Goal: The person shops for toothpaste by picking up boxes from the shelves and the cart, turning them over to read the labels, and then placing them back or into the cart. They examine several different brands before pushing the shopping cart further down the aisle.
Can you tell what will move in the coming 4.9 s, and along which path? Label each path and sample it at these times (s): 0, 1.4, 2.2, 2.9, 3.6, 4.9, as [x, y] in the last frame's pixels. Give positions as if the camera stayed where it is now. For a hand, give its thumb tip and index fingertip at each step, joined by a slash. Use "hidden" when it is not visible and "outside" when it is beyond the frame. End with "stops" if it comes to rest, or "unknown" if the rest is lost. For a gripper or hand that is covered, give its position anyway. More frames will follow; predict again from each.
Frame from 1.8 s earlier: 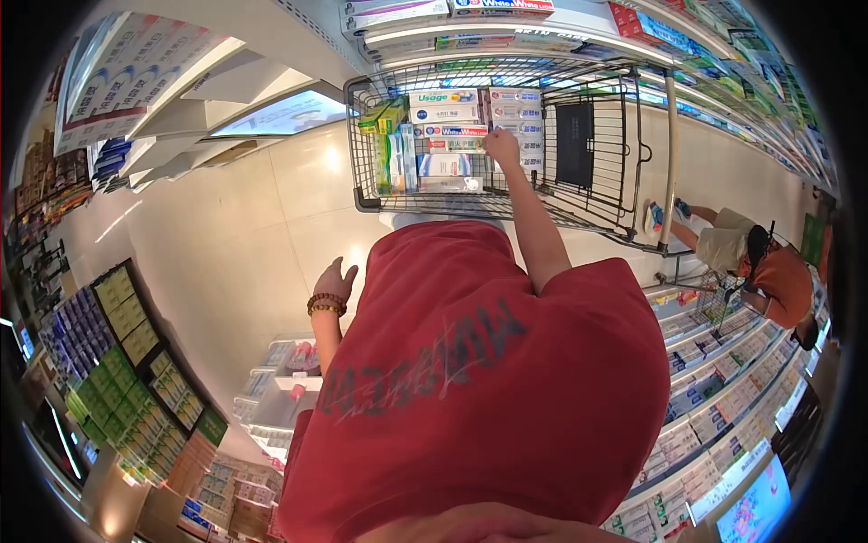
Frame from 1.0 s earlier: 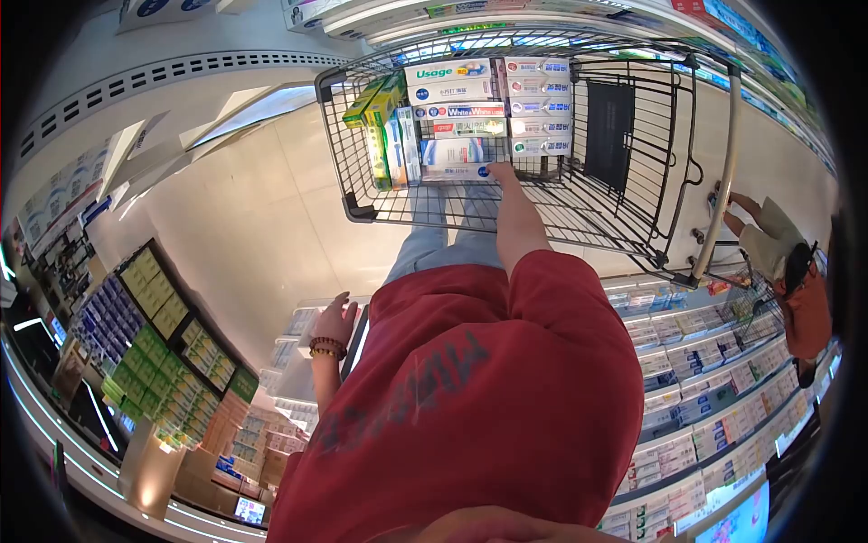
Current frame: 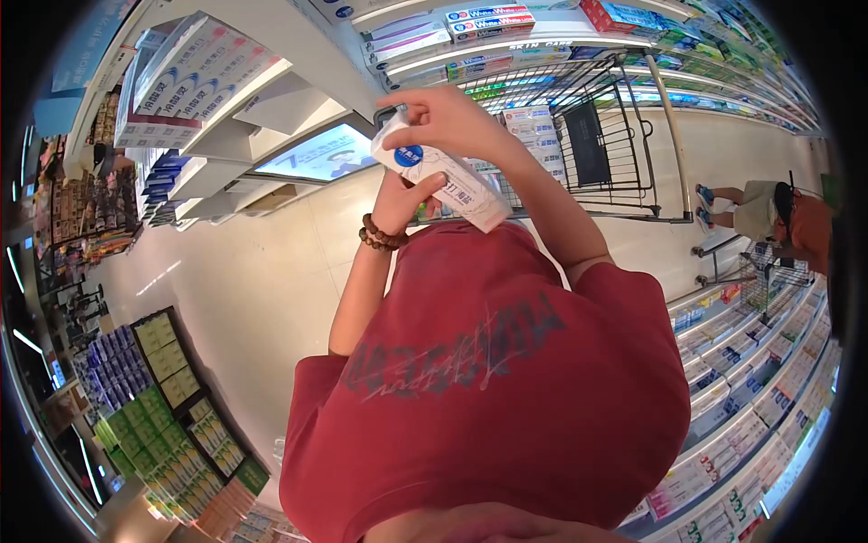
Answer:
white and pink toothpaste box with round blue logo: [441, 176] [394, 160] outside outside outside hidden
left hand: [439, 178]/[439, 168] [394, 187]/[394, 153] [399, 180]/[397, 156] [381, 193]/[385, 171] [376, 197]/[379, 177] [381, 202]/[386, 185]
right hand: [392, 138]/[381, 104] [513, 80]/[490, 68] outside outside outside outside

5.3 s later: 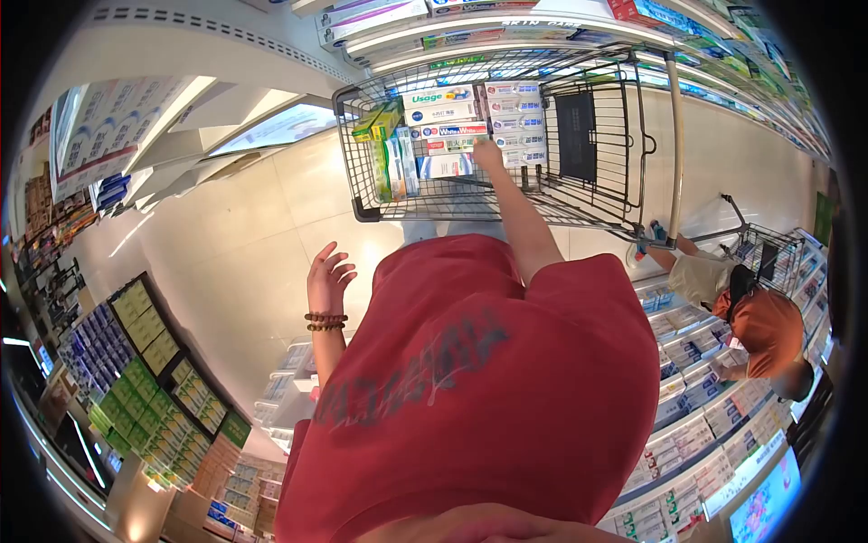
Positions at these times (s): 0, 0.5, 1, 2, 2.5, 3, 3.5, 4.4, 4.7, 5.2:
blue and white toothpaste box: [446, 166] [440, 168] [439, 168] [544, 280] [652, 213] hidden hidden hidden outside outside
blue and white toothpaste box: hidden hidden hidden [524, 286] [619, 193] [716, 30] outside outside outside outside
left hand: [328, 256]/[334, 243] [353, 267]/[356, 258] [348, 277]/[349, 266] [529, 304]/[527, 208] [635, 199]/[614, 162] [714, 51]/[713, 15] unknown
right hand: [474, 148]/[475, 150] [460, 163]/[461, 164] [445, 167]/[450, 164] [568, 303]/[553, 228] [662, 195]/[656, 165] unknown

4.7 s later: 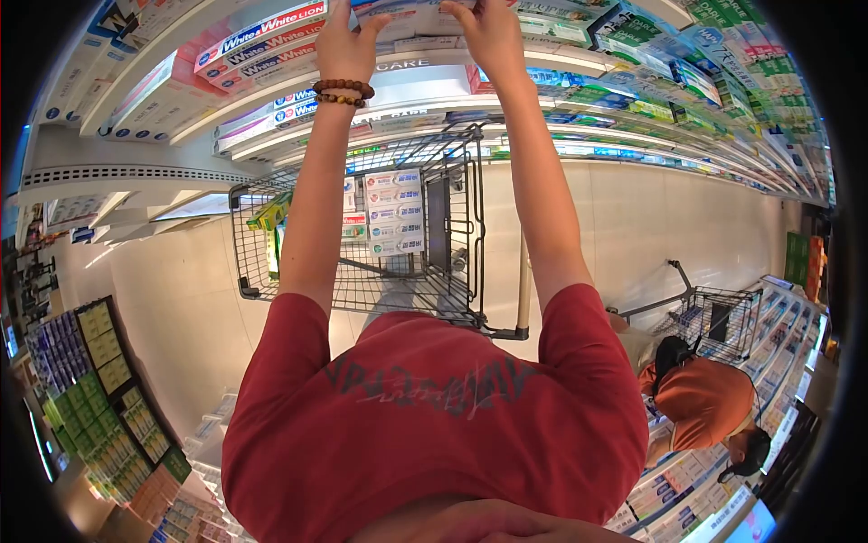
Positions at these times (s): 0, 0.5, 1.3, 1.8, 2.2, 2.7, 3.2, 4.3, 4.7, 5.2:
green and white Colgate toothpaste box: [354, 232] [354, 232] [354, 232] [354, 232] [354, 232] [354, 232] [354, 232] [319, 231] [342, 280] [461, 299]
left hand: [382, 17]/outside [381, 9]/outside outside outside outside [382, 72]/[355, 47] [335, 333]/[333, 327] [250, 306]/[245, 292] [291, 295]/[295, 275] [410, 314]/[396, 301]
right hand: [451, 2]/outside outside outside outside outside [529, 58]/[502, 34] [378, 257]/[379, 256] [333, 224]/[337, 226] [387, 279]/[383, 261] [522, 300]/[523, 279]

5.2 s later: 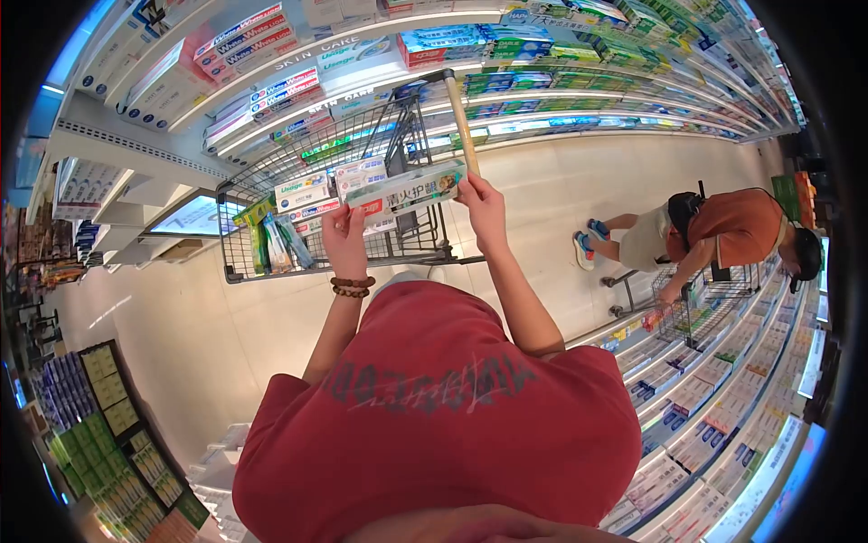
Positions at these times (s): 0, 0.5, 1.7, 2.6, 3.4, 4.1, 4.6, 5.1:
green and white Colgate toothpaste box: [406, 194] [454, 32] outside outside hidden hidden hidden hidden
green and white Colgate toothpaste box: hidden hidden hidden hidden [319, 224] [319, 224] [318, 228] [355, 160]
left hand: [357, 208]/[346, 204] [416, 62]/[388, 37] [414, 2]/outside [413, 6]/outside [449, 53]/[432, 26] [319, 228]/[326, 233] [318, 223]/[325, 229] [363, 174]/[361, 164]
right hand: [461, 182]/[460, 168] [501, 51]/[511, 29] outside outside [489, 15]/outside [461, 174]/[478, 161] [454, 174]/[474, 156] [402, 150]/[407, 139]

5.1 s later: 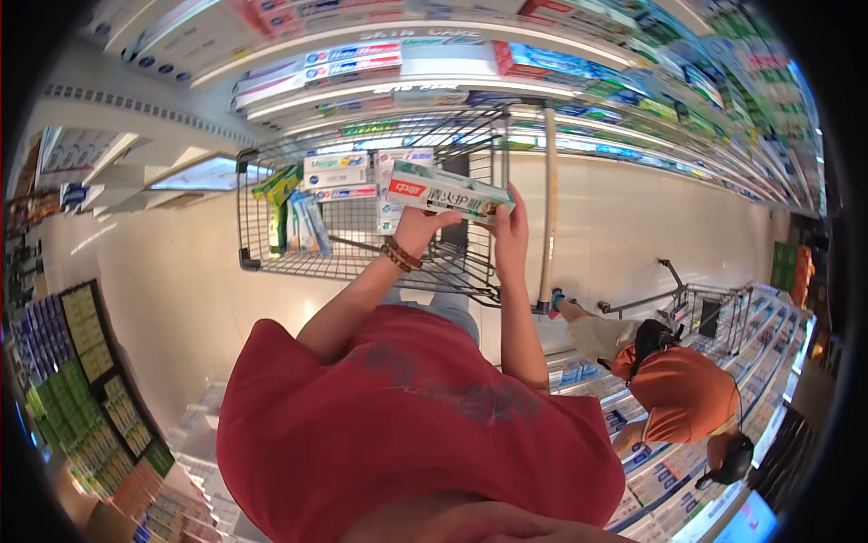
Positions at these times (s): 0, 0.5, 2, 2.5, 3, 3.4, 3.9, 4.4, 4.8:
green and white Colgate toothpaste box: [449, 195] [630, 91] [598, 13] outside hidden hidden hidden hidden hidden
left hand: [453, 212]/[449, 195] [596, 88]/[583, 57] [570, 17]/outside [539, 175]/[542, 158] [395, 288]/[378, 274] [352, 276]/[352, 266] [291, 259]/[292, 256] stops
right hand: [510, 206]/[513, 188] [664, 115]/[675, 103] [636, 28]/[656, 21] [618, 140]/[623, 128] [545, 222]/[550, 217] [457, 204]/[457, 192] [362, 191]/[362, 182] [362, 195]/[357, 188] [355, 207]/[352, 191]

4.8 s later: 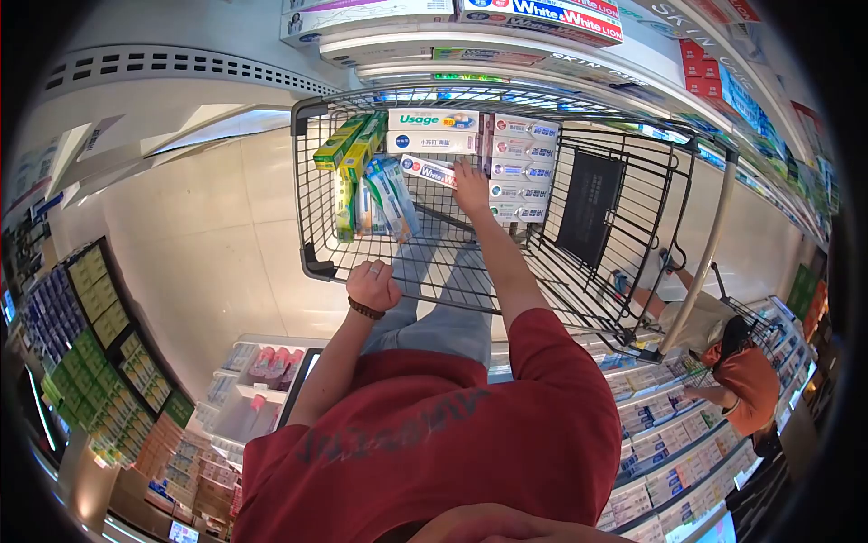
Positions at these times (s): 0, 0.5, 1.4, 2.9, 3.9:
pair of White & White toothpaste boxes: [435, 172] [446, 189] [528, 360] [564, 367] [585, 397]
left hand: [390, 279]/[390, 273] [391, 280]/[386, 276] [493, 390]/[486, 350] [497, 410]/[504, 353] [511, 453]/[547, 453]
right hand: [457, 185]/[457, 165] [453, 215]/[467, 200] [588, 409]/[602, 387] [637, 401]/[651, 371] [632, 424]/[693, 406]

